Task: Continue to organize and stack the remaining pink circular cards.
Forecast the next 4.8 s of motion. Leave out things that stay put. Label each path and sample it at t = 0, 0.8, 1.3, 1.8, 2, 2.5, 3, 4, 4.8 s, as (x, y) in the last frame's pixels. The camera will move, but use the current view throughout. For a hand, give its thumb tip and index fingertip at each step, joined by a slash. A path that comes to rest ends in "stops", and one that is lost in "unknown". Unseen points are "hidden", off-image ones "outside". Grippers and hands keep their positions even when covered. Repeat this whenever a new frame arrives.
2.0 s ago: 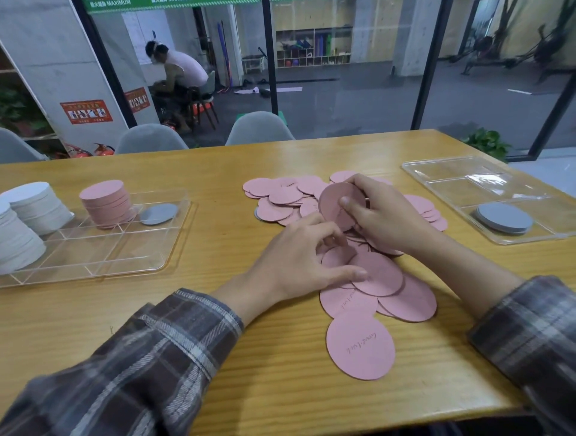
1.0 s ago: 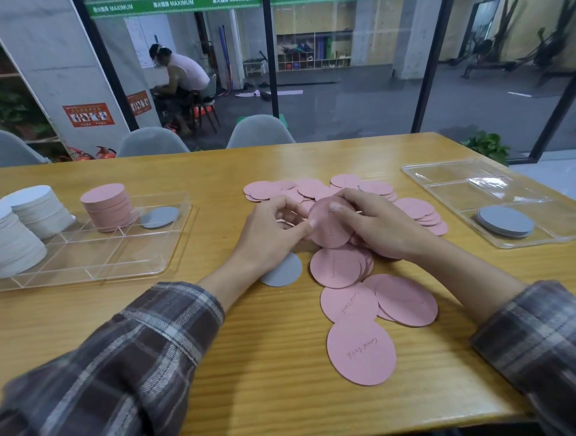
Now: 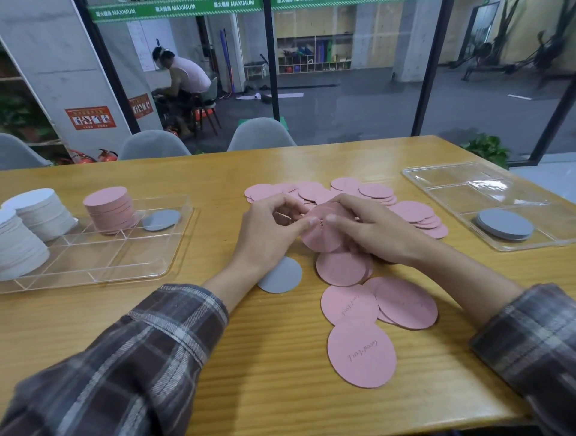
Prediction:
pink round card: (341, 267) (326, 242) (335, 219) hidden hidden hidden hidden hidden hidden
pink round card with writing: (348, 306) (348, 306) (348, 306) (326, 295) (323, 294) (318, 281) (328, 224) hidden hidden
pink round card with writing: (362, 354) (362, 354) (362, 354) (362, 354) (362, 354) (362, 354) (362, 354) (337, 299) (331, 225)
left hand: (318, 221)/(309, 215) (313, 233)/(310, 230) (322, 228)/(307, 234) (334, 282)/(331, 271) (332, 294)/(331, 272) (317, 267)/(318, 259) (308, 216)/(305, 215) (333, 300)/(339, 275) (320, 224)/(305, 220)
right hand: (327, 216)/(325, 220) (345, 202)/(339, 214) (335, 212)/(333, 214) (339, 208)/(336, 204) (339, 209)/(335, 204) (338, 209)/(333, 209) (324, 217)/(324, 221) (337, 207)/(338, 208) (335, 208)/(333, 219)

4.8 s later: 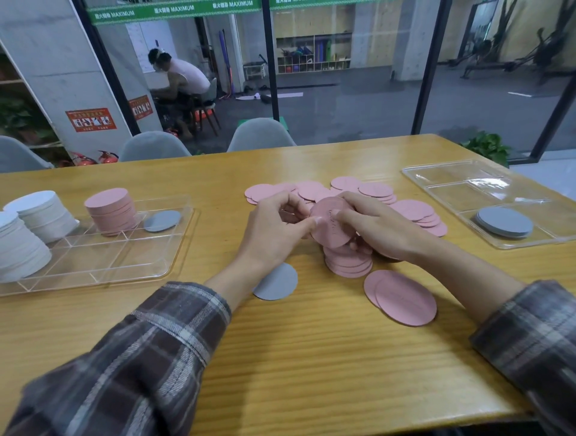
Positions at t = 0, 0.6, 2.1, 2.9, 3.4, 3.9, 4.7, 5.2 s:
stack of pink round cards: (333, 217) (347, 202) (333, 219) (337, 216) (334, 220) (345, 207) (344, 210) (340, 213)
pink round card: (406, 299) (406, 301) (325, 230) hidden hidden hidden hidden hidden
pink round card: (384, 289) (383, 287) (322, 278) (319, 256) (332, 224) hidden hidden hidden
pink round card: hidden hidden hidden hidden (347, 250) (347, 250) (322, 256) (315, 227)
pink round card: hidden hidden hidden hidden (348, 258) (348, 258) (325, 266) (320, 264)
left hand: (320, 223)/(305, 220) (391, 300)/(390, 268) (316, 227)/(310, 214) (318, 260)/(316, 235) (323, 225)/(314, 201) (350, 248)/(321, 240) (326, 266)/(315, 232) (296, 227)/(298, 222)
right hand: (335, 207)/(333, 219) (355, 194)/(358, 204) (334, 204)/(319, 212) (339, 207)/(330, 201) (330, 213)/(321, 207) (349, 196)/(344, 183) (347, 200)/(341, 186) (344, 201)/(334, 195)

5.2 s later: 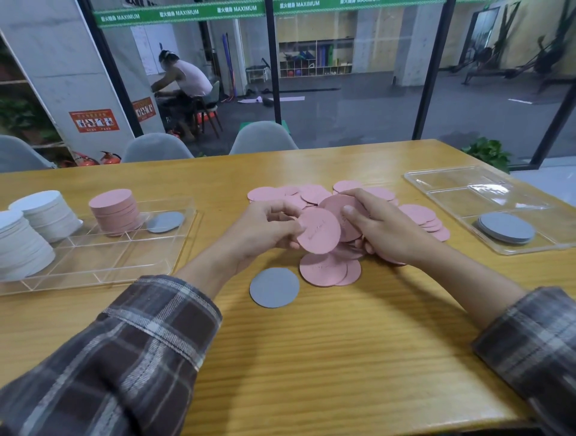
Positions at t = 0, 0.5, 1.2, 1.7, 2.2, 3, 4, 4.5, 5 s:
stack of pink round cards: (343, 217) (338, 220) (338, 217) (335, 223) (343, 216) (338, 221) (354, 211) (347, 216) (342, 217)
pink round card: (318, 230) (337, 222) hidden hidden hidden hidden hidden hidden hidden
pink round card: (322, 268) (322, 268) (324, 234) (336, 226) hidden hidden hidden hidden hidden
pink round card: (344, 270) (344, 270) (344, 270) (344, 270) (336, 271) (337, 222) hidden hidden hidden
pink round card: hidden hidden hidden hidden hidden hidden (329, 250) (310, 240) (327, 230)
left hand: (299, 230)/(302, 225) (326, 234)/(307, 229) (312, 230)/(299, 229) (328, 225)/(311, 240) (335, 276)/(324, 255) (331, 233)/(310, 220) (341, 262)/(325, 241) (295, 255)/(310, 221) (316, 227)/(308, 212)
right hand: (347, 205)/(337, 198) (336, 216)/(330, 202) (342, 206)/(331, 203) (332, 217)/(326, 206) (344, 206)/(340, 194) (334, 214)/(327, 203) (353, 203)/(351, 192) (346, 210)/(342, 197) (344, 204)/(333, 211)

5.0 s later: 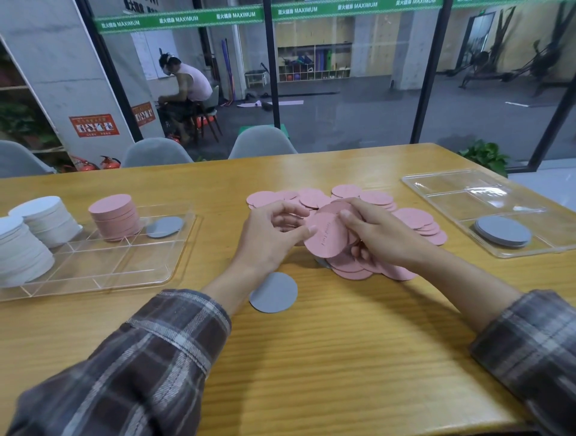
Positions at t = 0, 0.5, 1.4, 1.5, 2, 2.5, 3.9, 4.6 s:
stack of pink round cards: (340, 221) (341, 220) (344, 220) (343, 221) (343, 221) (342, 221) (363, 211) (349, 215)
pink round card: (325, 235) (340, 222) hidden hidden hidden hidden hidden hidden
pink round card: (345, 257) (345, 257) (324, 241) (330, 233) (346, 222) hidden hidden hidden
pink round card: (352, 268) (352, 268) (352, 268) (352, 268) (342, 267) (330, 233) hidden hidden
pink round card: hidden hidden hidden hidden hidden hidden (332, 236) (317, 239)
left hand: (314, 231)/(307, 217) (327, 223)/(315, 223) (304, 240)/(299, 238) (310, 237)/(303, 234) (345, 274)/(330, 255) (308, 238)/(304, 236) (341, 249)/(324, 238) (308, 255)/(323, 218)
right hand: (342, 209)/(331, 216) (338, 213)/(331, 207) (346, 209)/(337, 205) (344, 206)/(333, 210) (342, 211)/(336, 202) (347, 207)/(335, 210) (362, 198)/(365, 185) (350, 206)/(347, 194)

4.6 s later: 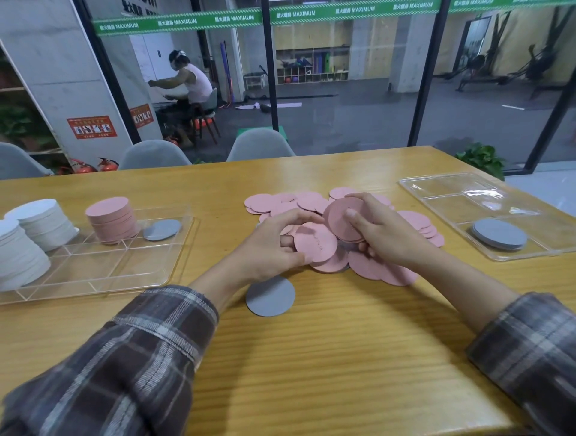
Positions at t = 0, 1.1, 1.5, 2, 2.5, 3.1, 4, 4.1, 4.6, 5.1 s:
stack of pink round cards: (347, 218) (337, 224) (345, 219) (338, 225) (334, 230) (345, 222) stops
pink round card: (315, 243) (335, 225) hidden hidden hidden hidden hidden hidden hidden hidden
pink round card: (329, 257) (329, 257) (325, 258) (326, 241) (331, 235) hidden hidden hidden hidden hidden
pink round card: hidden hidden hidden (309, 253) (309, 253) (310, 251) (339, 225) hidden hidden hidden
pink round card: hidden hidden hidden hidden hidden hidden (296, 231) (297, 230) (296, 232) (292, 248)
left hand: (306, 258)/(321, 222) (322, 229)/(311, 222) (329, 264)/(320, 246) (316, 231)/(313, 228) (325, 227)/(313, 215) (311, 253)/(304, 236) (295, 228)/(296, 224) (292, 238)/(287, 224) (302, 251)/(300, 245) (298, 262)/(288, 232)
right hand: (347, 209)/(344, 197) (333, 218)/(328, 211) (346, 211)/(344, 196) (347, 214)/(332, 207) (327, 233)/(324, 206) (348, 221)/(346, 193) (337, 219)/(339, 196) (340, 218)/(342, 195) (344, 216)/(347, 194) (342, 216)/(344, 187)

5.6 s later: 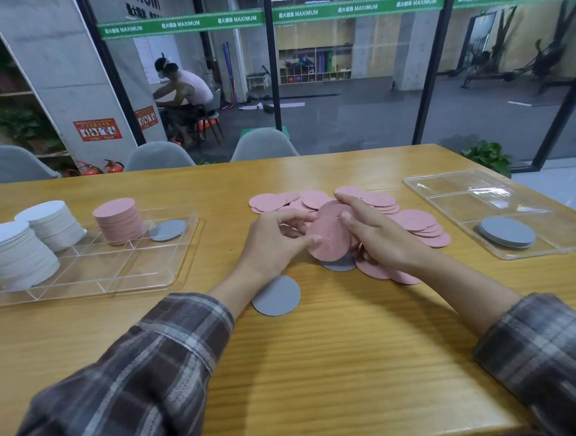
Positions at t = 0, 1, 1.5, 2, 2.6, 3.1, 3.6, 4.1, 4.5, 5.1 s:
stack of pink round cards: (339, 225) (347, 226) (345, 224) (343, 223) (338, 227) (346, 218) (346, 221) (352, 211) (350, 217) (350, 215)
pink round card: (301, 236) (297, 248) (303, 249) (324, 236) (336, 228) hidden hidden hidden hidden hidden
loose heap of pink round cards: (290, 202) (290, 202) (290, 202) (290, 202) (290, 202) (289, 206) (291, 204) (292, 230) (296, 247) (290, 252)
pink round card: hidden hidden hidden hidden hidden hidden hidden (320, 229) (331, 254) (326, 259)
left hand: (322, 241)/(316, 221) (301, 250)/(297, 248) (294, 239)/(301, 219) (304, 237)/(308, 230) (317, 226)/(308, 227) (309, 223)/(291, 194) (324, 217)/(313, 197) (319, 248)/(315, 222) (332, 267)/(326, 236) (310, 250)/(314, 239)
right hand: (343, 211)/(335, 191) (346, 222)/(346, 192) (347, 218)/(348, 189) (346, 213)/(341, 191) (336, 223)/(338, 193) (348, 212)/(350, 186) (347, 215)/(348, 188) (355, 204)/(354, 182) (352, 213)/(354, 185) (352, 210)/(354, 182)

